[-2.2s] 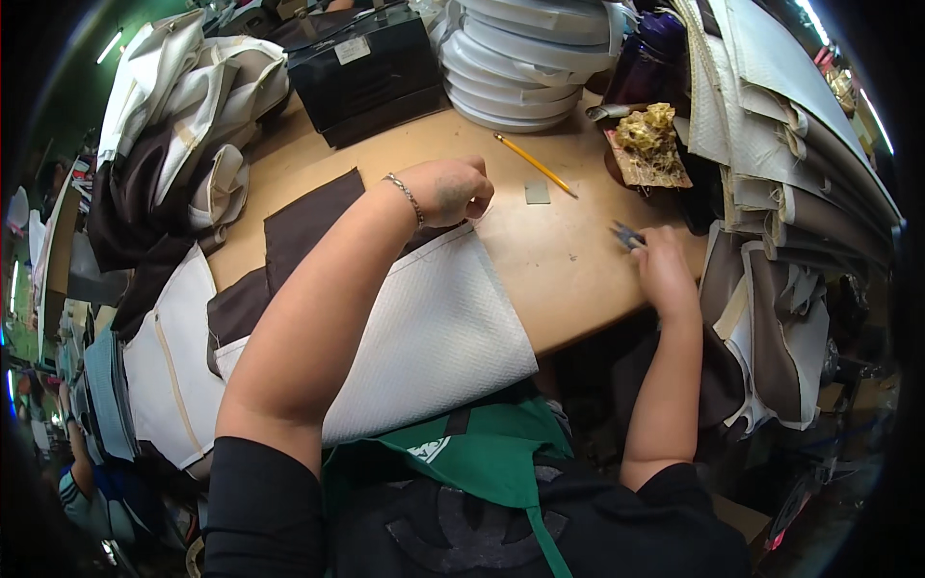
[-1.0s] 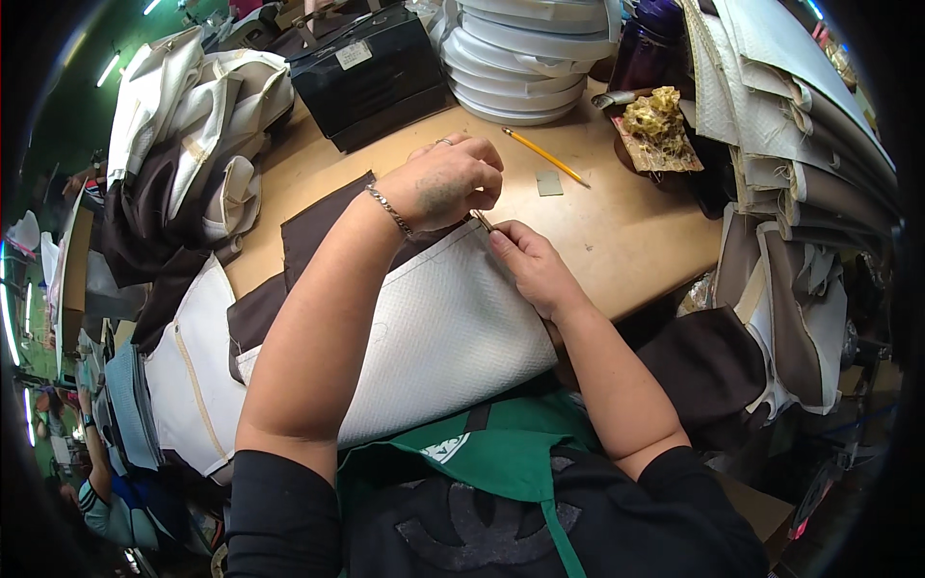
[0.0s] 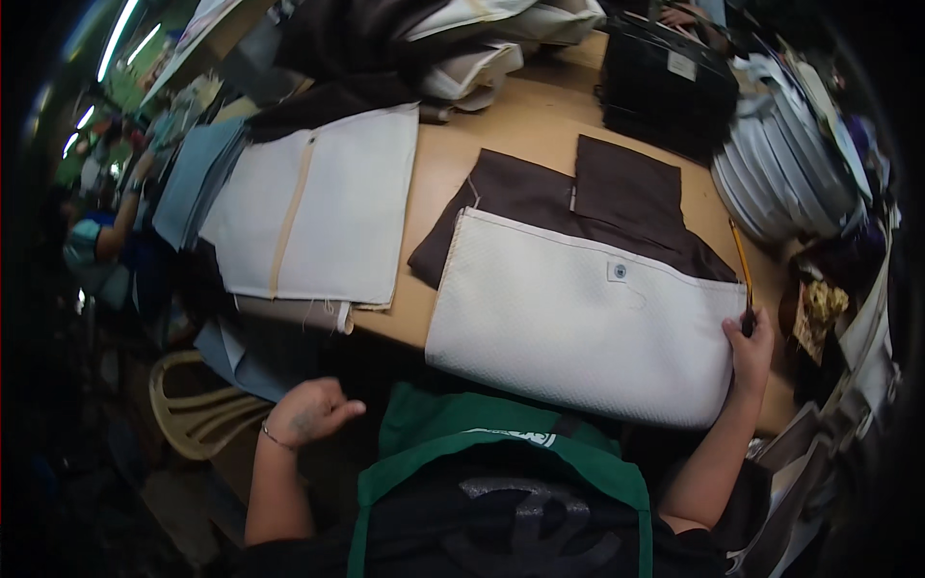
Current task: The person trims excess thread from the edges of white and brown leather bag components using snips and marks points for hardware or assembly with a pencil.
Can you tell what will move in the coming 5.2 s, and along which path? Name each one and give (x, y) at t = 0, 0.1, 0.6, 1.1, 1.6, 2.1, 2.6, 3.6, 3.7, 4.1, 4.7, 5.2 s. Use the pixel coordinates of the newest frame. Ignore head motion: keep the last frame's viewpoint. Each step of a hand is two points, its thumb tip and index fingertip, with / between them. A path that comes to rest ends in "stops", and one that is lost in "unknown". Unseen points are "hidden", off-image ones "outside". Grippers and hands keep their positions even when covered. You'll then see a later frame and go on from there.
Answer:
white bag panel with brown lining: (585, 275) (596, 275) (606, 299) (625, 295) (617, 302) (618, 305) (620, 274) (617, 278) (617, 276) (615, 272) (619, 270) (610, 265)
black thread snips: (749, 318) (755, 332) (752, 357) (763, 356) (759, 356) (759, 353) (758, 342) (653, 252) (652, 250) (649, 250) (653, 249) (617, 237)
left hand: (360, 411)/(337, 417) (392, 363)/(379, 363) (448, 231)/(439, 217) (524, 261)/(493, 255) (507, 230)/(481, 255) (513, 226)/(518, 264) (514, 88)/(520, 89) (455, 184)/(465, 216) (496, 177)/(494, 220) (510, 215)/(495, 239) (516, 215)/(506, 236) (487, 222)/(484, 229)
right hand: (726, 325)/(741, 320) (734, 329)/(748, 329) (732, 349)/(748, 344) (751, 355)/(760, 356) (747, 354)/(756, 357) (747, 352)/(755, 354) (747, 342)/(756, 345) (654, 268)/(662, 251) (654, 268)/(661, 251) (653, 264)/(660, 251) (654, 263)/(660, 250) (610, 248)/(625, 231)

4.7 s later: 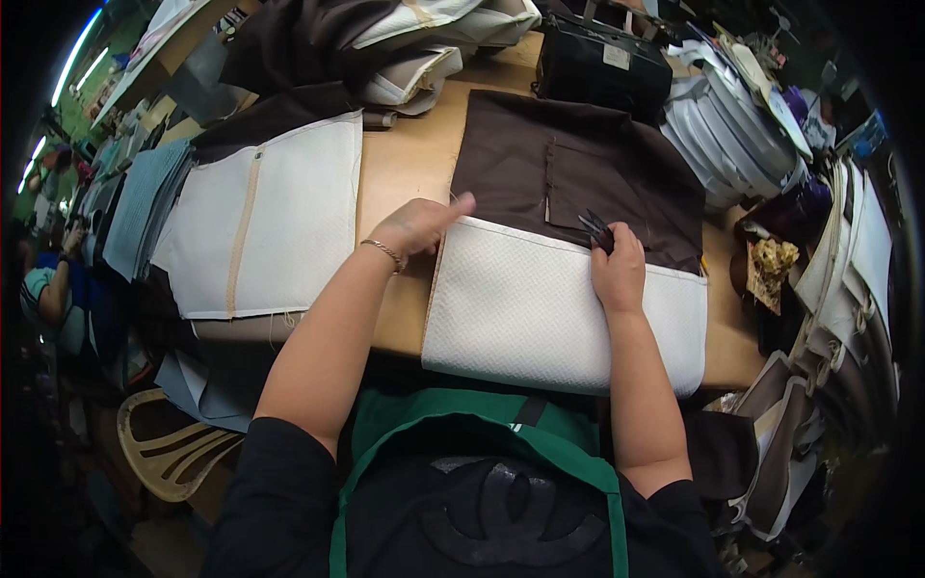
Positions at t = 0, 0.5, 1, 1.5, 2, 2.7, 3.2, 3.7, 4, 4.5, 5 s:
black thread snips: (598, 233) (563, 224) (458, 227) (705, 254) (722, 293) (637, 297) (599, 301) (593, 300) stops
left hand: (463, 213)/(454, 235) (435, 221)/(432, 228) (436, 230)/(429, 230) (308, 442)/(298, 443) (293, 425)/(297, 410) (582, 359)/(590, 338) (561, 348)/(555, 334) (553, 350)/(554, 333) (552, 350)/(553, 334) (552, 346)/(552, 331) (546, 340)/(554, 323)
right hand: (601, 246)/(606, 233) (558, 234)/(571, 217) (465, 241)/(479, 229) (704, 251)/(696, 262) (724, 284)/(710, 294) (614, 344)/(621, 309) (581, 344)/(581, 316) (570, 344)/(573, 317) (566, 345)/(568, 318) (559, 342)/(572, 314) (558, 330)/(566, 317)

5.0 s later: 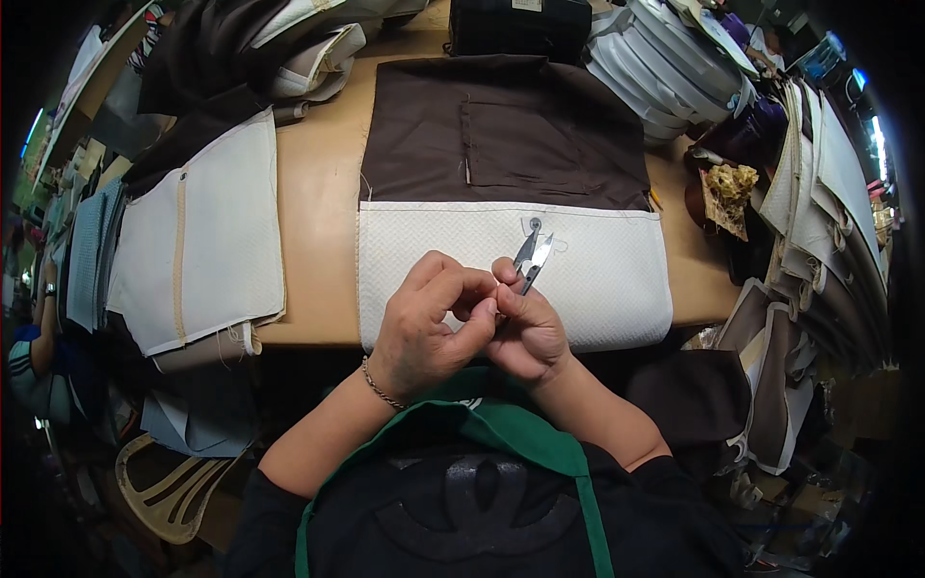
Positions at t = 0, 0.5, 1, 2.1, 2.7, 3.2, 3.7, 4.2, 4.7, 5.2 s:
white bag panel with brown lining: (507, 215) (507, 215) (507, 215) (507, 215) (507, 215) (507, 215) (507, 215) (507, 215) (510, 216) (461, 212)
black thread snips: (530, 260) (530, 261) (533, 261) (534, 262) (526, 270) (520, 269) (518, 270) (519, 270) (643, 261) (683, 244)
left hand: (485, 305)/(490, 285) (490, 309)/(490, 293) (488, 311)/(492, 291) (488, 324)/(481, 311) (487, 328)/(475, 323) (488, 328)/(472, 323) (485, 329)/(473, 326) (491, 333)/(471, 330) (519, 358)/(521, 317) (469, 360)/(486, 301)
right hand: (498, 291)/(505, 276) (499, 296)/(508, 277) (499, 294)/(507, 275) (516, 311)/(511, 270) (511, 313)/(503, 273) (506, 312)/(497, 275) (509, 312)/(496, 275) (511, 314)/(498, 277) (622, 270)/(630, 261) (677, 261)/(692, 251)

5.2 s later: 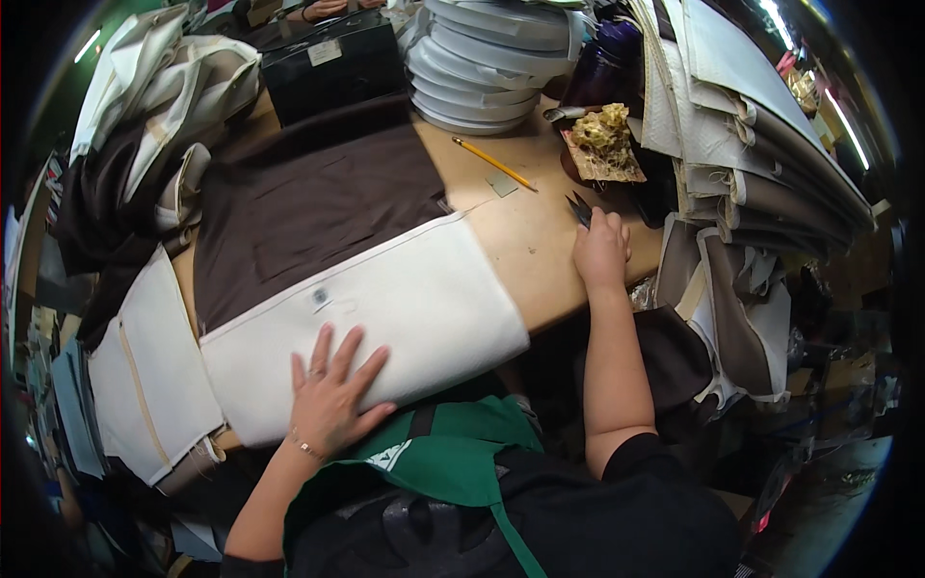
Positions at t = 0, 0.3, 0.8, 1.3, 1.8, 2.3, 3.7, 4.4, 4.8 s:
white bag panel with brown lining: (340, 279) (324, 284) stops
yellow pencil: (494, 163) (494, 163) (508, 144) (511, 144) (494, 159) (460, 199) (508, 153) (478, 171) (471, 178)
small grey square template: (502, 184) (502, 184) (509, 185) (513, 191) (500, 216) (443, 249) stops
left hand: (393, 411)/(386, 354) (384, 414)/(371, 365) (452, 370)/(449, 336) (449, 290)/(447, 265) (436, 279)/(437, 266) (433, 265)/(435, 249) (432, 262)/(433, 240) stops
right hand: (581, 231)/(595, 213) (528, 189)/(527, 173) (513, 183)/(523, 168) (507, 192)/(520, 181) (494, 212)/(503, 210) (472, 254)/(483, 232) (468, 197)/(471, 211) (435, 213)/(456, 221) (435, 214)/(455, 220)

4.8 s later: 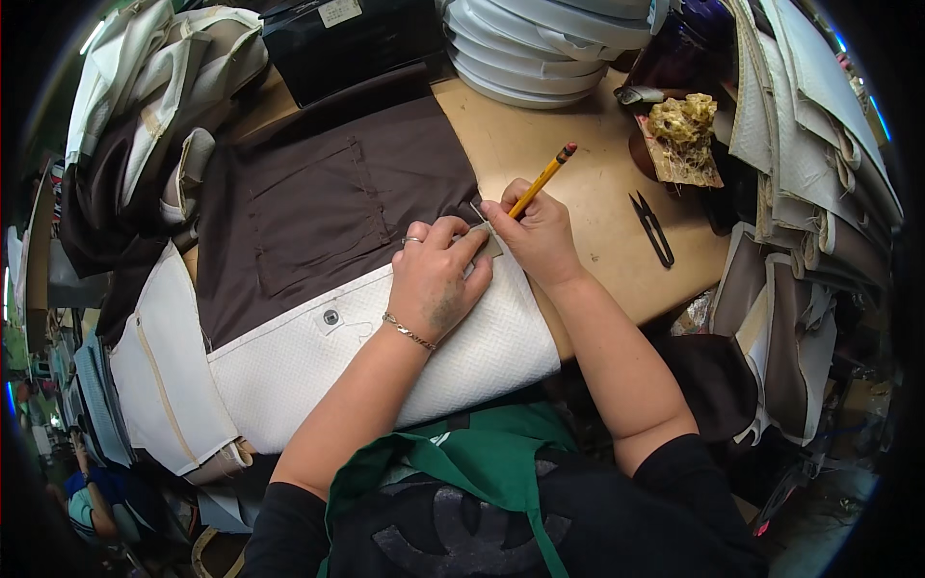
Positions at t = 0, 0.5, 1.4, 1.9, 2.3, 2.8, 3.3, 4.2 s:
white bag panel with brown lining: (351, 292) (351, 292) (351, 292) (349, 295) (440, 253) (445, 259) stops
yellow pencil: (538, 185) (539, 182) (468, 199) (579, 184) (515, 213) (333, 262) (328, 272) (345, 213)
small grey square template: (488, 246) (490, 246) (480, 231) (528, 239) (480, 266) (355, 295) (352, 304) (346, 298)
left hand: (481, 262)/(481, 238) (481, 260)/(482, 238) (480, 265)/(475, 230) (354, 428)/(322, 370) (433, 338)/(416, 305) (359, 340)/(339, 321) (361, 341)/(341, 314) (358, 338)/(340, 310)
right hand: (484, 206)/(507, 213) (488, 204)/(509, 215) (481, 238)/(485, 214) (530, 240)/(539, 237) (485, 261)/(490, 252) (356, 283)/(356, 270) (354, 287)/(349, 277) (314, 247)/(320, 253)

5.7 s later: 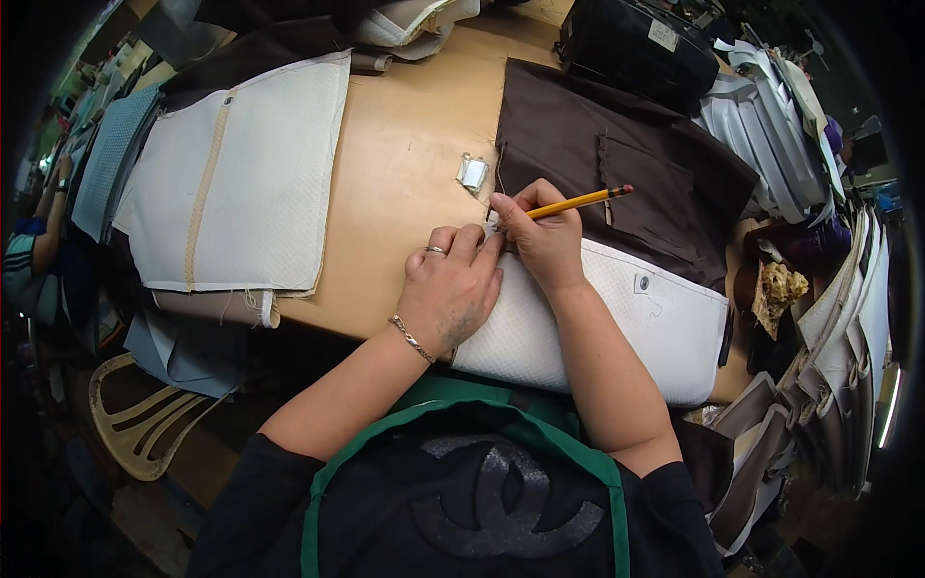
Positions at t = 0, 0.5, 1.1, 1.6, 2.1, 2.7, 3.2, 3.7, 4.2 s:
white bag panel with brown lining: (607, 263) (607, 263) (607, 263) (607, 263) (607, 263) (623, 271) (647, 283) hidden (555, 283)
yellow pencil: (571, 204) (559, 207) (563, 208) (566, 207) (526, 193) (519, 192) (425, 211) (659, 254) (763, 287)
small grey square template: (507, 240) hidden hidden (506, 241) (507, 237) (511, 234) (468, 209) (643, 258) (730, 292)
left hand: (491, 277)/(497, 238) (489, 276)/(494, 239) (490, 276)/(495, 237) (492, 276)/(496, 239) (491, 275)/(495, 247) (495, 340)/(461, 308) (452, 333)/(437, 292) (207, 265)/(166, 221) (476, 386)/(504, 371)
right hand: (493, 198)/(514, 218) (494, 199)/(513, 219) (494, 199)/(514, 218) (504, 195)/(521, 215) (519, 232)/(526, 214) (512, 229)/(531, 224) (469, 223)/(482, 206) unknown

